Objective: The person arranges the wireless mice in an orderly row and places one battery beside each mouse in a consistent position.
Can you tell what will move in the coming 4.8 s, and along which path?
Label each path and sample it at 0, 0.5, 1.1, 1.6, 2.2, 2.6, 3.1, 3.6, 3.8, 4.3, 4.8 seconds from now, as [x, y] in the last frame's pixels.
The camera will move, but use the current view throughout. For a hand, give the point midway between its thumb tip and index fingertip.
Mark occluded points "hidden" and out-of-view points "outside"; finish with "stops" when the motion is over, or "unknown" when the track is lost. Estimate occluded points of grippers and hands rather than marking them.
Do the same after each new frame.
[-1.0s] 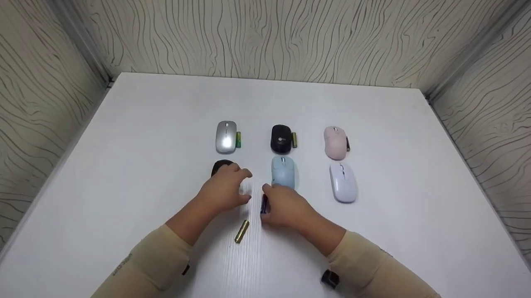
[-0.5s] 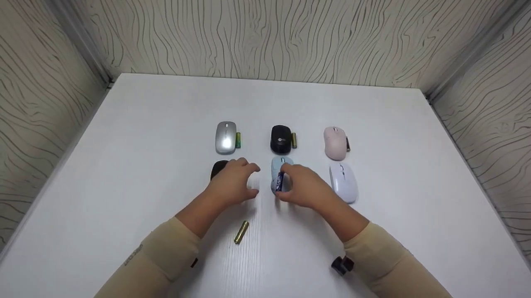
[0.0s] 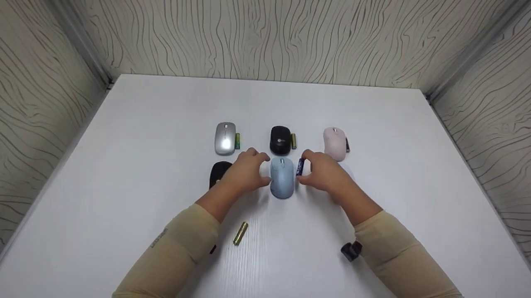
gold battery: [241, 233] [241, 233] [241, 233] [241, 233] [241, 233] [241, 233] [241, 233] [243, 232] [246, 227] [257, 209] [283, 177]
left hand: [275, 177] [278, 179] [277, 181] [274, 181] [264, 183] [257, 183] [257, 186] [258, 187] [259, 187] [257, 186] [262, 180]
right hand: [305, 177] [306, 178] [301, 182] [300, 178] [281, 191] [259, 217] [248, 241] [253, 236] [256, 232] [264, 218] [288, 188]

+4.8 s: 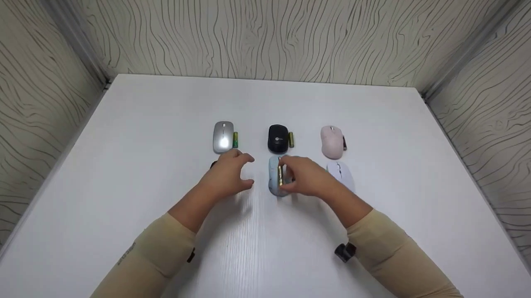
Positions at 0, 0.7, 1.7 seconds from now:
gold battery: [280, 175] [342, 161] [353, 177]
left hand: [260, 178] [291, 175] [291, 181]
right hand: [286, 186] [347, 171] [357, 186]

